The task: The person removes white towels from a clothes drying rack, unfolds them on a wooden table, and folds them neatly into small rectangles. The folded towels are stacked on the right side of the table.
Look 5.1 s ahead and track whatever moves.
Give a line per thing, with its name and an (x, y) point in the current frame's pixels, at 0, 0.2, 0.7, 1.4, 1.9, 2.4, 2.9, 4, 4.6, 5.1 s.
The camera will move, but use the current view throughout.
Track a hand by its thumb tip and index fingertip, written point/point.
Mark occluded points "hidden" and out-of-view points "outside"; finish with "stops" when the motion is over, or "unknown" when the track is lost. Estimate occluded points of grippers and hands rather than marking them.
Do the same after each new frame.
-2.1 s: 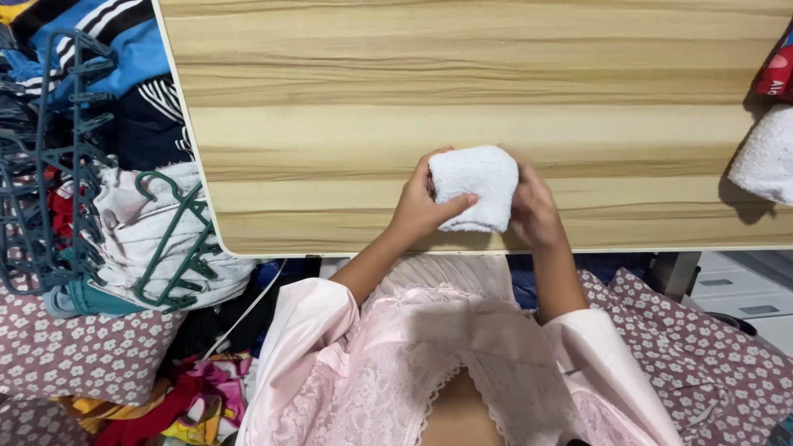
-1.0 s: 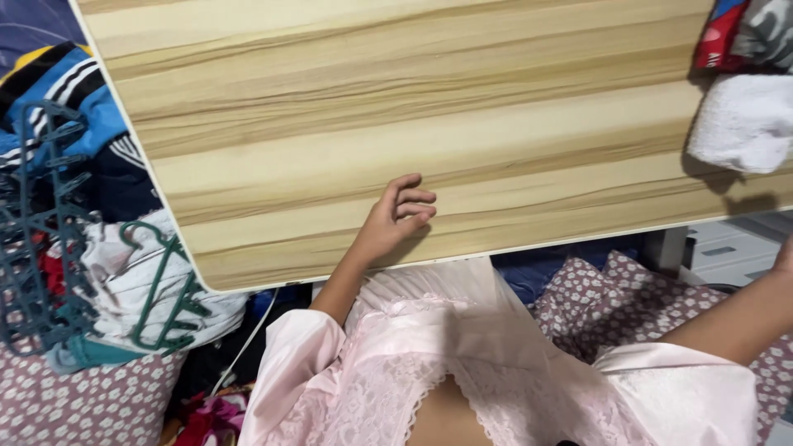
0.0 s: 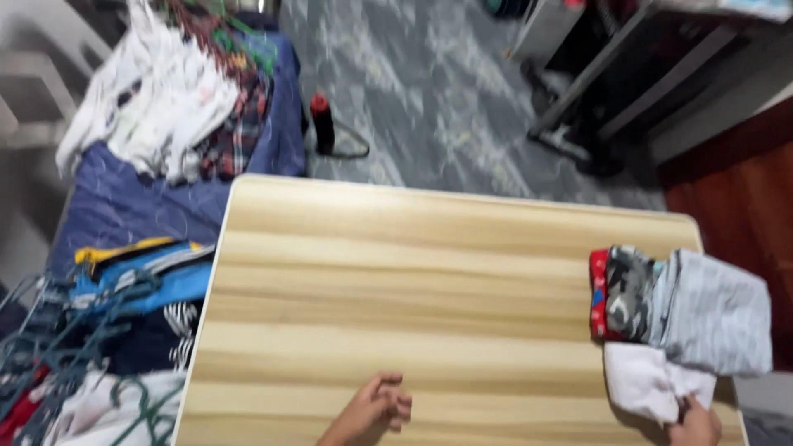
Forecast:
small folded white towel: (689, 387) (669, 397) stops
white towel with red trim and pink print: (93, 406) (93, 406) (93, 406) (93, 406) (93, 406) (93, 406) (93, 406) (50, 355) (73, 413) (69, 427)
blue plastic clip hanger: (81, 334) (81, 334) (81, 334) (81, 334) (81, 334) (81, 334) (5, 428) outside outside outside
left hand: (394, 400)/(399, 377) (395, 391)/(400, 374) (367, 409)/(368, 390) (133, 419)/(126, 417) outside/(88, 435) (84, 441)/(62, 439) (58, 405)/(35, 416) outside outside outside
right hand: (670, 366)/(683, 357) (678, 364)/(703, 363) (529, 327)/(569, 312) (259, 384)/(258, 349) (261, 397)/(264, 362) (267, 391)/(271, 357) (267, 386)/(271, 352) (46, 361)/(75, 367) outside (75, 442)/(106, 442)

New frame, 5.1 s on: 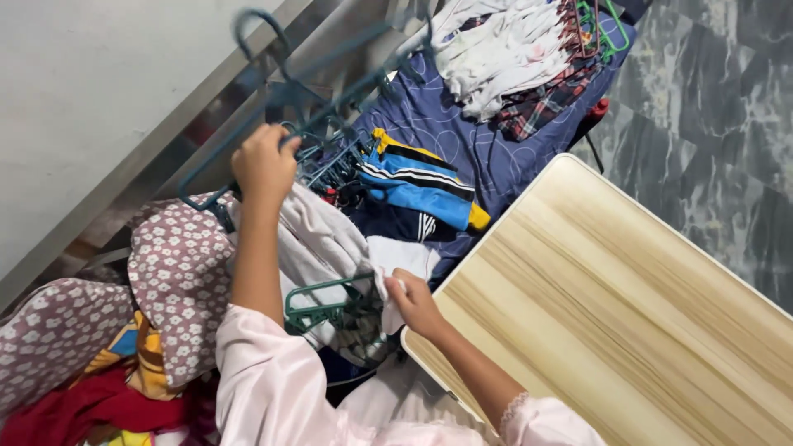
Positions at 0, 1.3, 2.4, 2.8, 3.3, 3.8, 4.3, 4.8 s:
white towel with red trim and pink print: (341, 248) outside (594, 358) (618, 369) (590, 368) (593, 378) (572, 377) (593, 386)
blue plastic clip hanger: (304, 105) (358, 174) stops
left hand: (292, 143)/(282, 142) outside (497, 393)/(489, 345) (497, 360)/(502, 344) (483, 401)/(492, 357) (474, 377)/(471, 335) (438, 405)/(463, 359) (565, 315)/(585, 298)
right hand: (388, 279)/(395, 293) outside outside outside outside outside outside (652, 421)/(685, 414)

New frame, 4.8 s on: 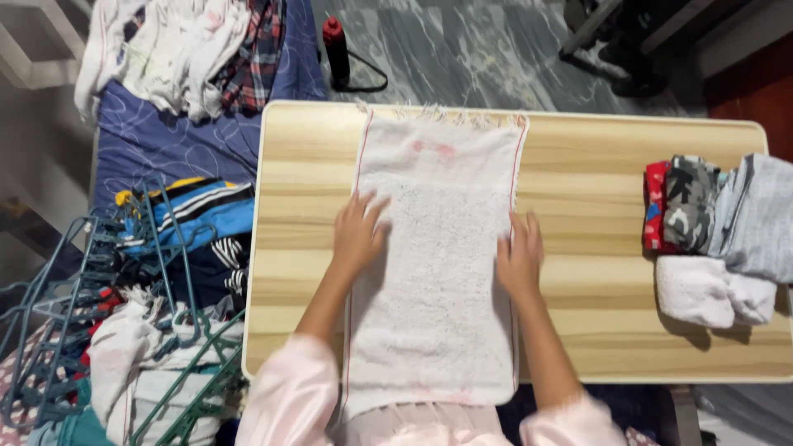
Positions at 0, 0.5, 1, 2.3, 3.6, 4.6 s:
white towel with red trim and pink print: (436, 260) (430, 244) (432, 228) (421, 240) (420, 196) (424, 233)
left hand: (384, 225)/(385, 199) (385, 159)/(375, 134) (373, 100)/(372, 94) (342, 257)/(344, 246) (341, 207)/(344, 202) (400, 260)/(395, 228)
right hand: (501, 240)/(513, 214) (489, 165)/(504, 140) (500, 114)/(501, 102) (489, 264)/(496, 250) (503, 238)/(508, 232) (473, 247)/(515, 224)

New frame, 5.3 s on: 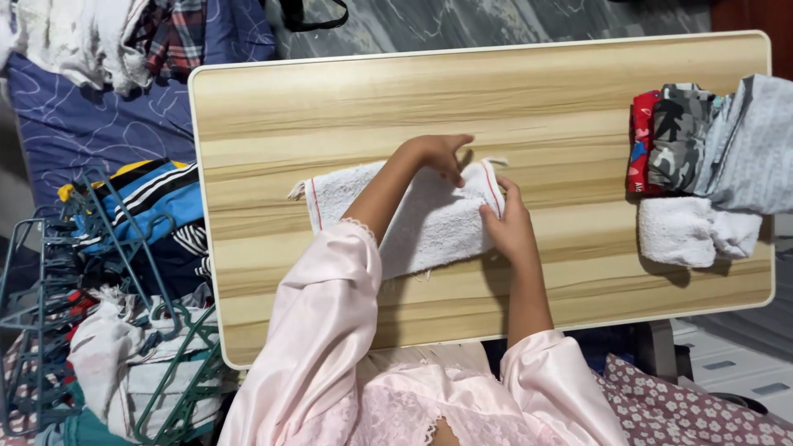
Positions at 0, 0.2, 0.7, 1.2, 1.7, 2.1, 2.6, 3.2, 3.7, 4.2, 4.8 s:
white towel with red trim and pink print: (421, 221) (429, 220) (442, 211) (476, 72) (378, 190) (365, 195) (360, 179) (378, 236) (374, 208) (385, 228) (393, 171)
left hand: (459, 184)/(468, 139) (460, 184)/(460, 169) (467, 171)/(477, 137) (437, 62)/(426, 49) (374, 275)/(372, 259) (364, 281)/(360, 260) (358, 257)/(348, 223) (335, 279)/(328, 260) (369, 226)/(363, 195) (367, 244)/(348, 200) (345, 195)/(325, 162)
right hand: (483, 206)/(500, 177) (487, 208)/(500, 176) (498, 200)/(508, 154) (545, 87)/(557, 73) (434, 273)/(420, 257) (421, 248)/(402, 230) (398, 246)/(391, 216) (443, 254)/(429, 244) (384, 220)/(379, 190) (399, 232)/(429, 202) (422, 197)/(415, 196)

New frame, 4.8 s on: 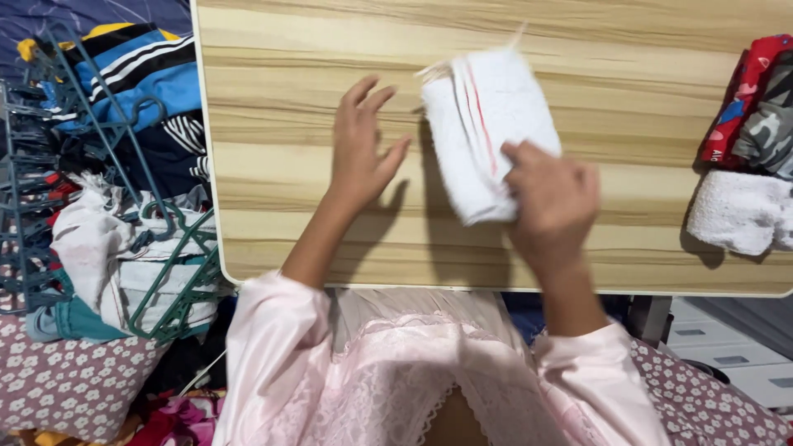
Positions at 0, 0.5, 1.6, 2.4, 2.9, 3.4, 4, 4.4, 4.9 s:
white towel with red trim and pink print: (489, 134) (449, 181) (448, 142) outside outside outside outside hidden hidden
blue plastic clip hanger: (109, 130) (109, 130) (109, 130) (109, 130) (109, 130) (109, 130) (109, 130) (109, 130) (134, 130)
left hand: (407, 140)/(389, 92) (427, 241)/(441, 214) (427, 134)/(393, 105) (425, 169)/(417, 149) (435, 166)/(428, 151) (446, 164)/(438, 150) (444, 171)/(437, 156) (320, 212)/(317, 201) (145, 222)/(118, 218)
right hand: (520, 176)/(514, 177) (458, 258)/(448, 227) (479, 133)/(502, 122) outside outside outside outside (421, 201)/(429, 183) (164, 164)/(140, 149)

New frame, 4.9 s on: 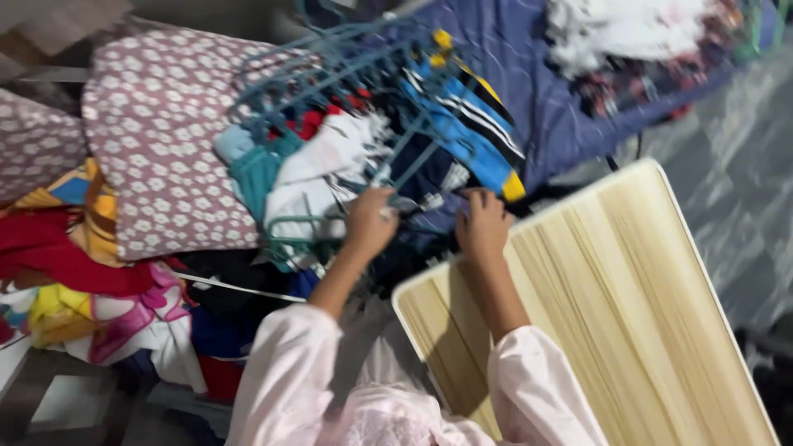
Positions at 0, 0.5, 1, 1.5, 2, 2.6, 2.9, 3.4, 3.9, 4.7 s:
blue plastic clip hanger: (415, 136) (389, 120) (227, 185) (300, 122) (530, 133) (439, 128) (333, 81) (336, 97) (346, 114) (347, 109)
white fringed towel: (316, 167) (316, 167) (316, 167) (336, 220) (420, 225) (398, 225) (379, 204) (404, 181) (394, 210) (402, 265)
left hand: (393, 210)/(392, 192) (344, 194)/(340, 184) (227, 262)/(223, 246) (226, 205)/(229, 196) (375, 170)/(382, 158) (349, 169)/(351, 170) (283, 150)/(280, 146) (295, 164)/(301, 165) (293, 151)/(297, 153) (296, 185)/(291, 176)
right hand: (457, 213)/(464, 195) (477, 162)/(485, 154) (352, 205)/(359, 154) (339, 193)/(348, 202) (467, 213)/(461, 212) (431, 204)/(433, 207) (444, 221)/(446, 226) (371, 203)/(381, 177) (358, 218)/(367, 229) (425, 315)/(430, 314)

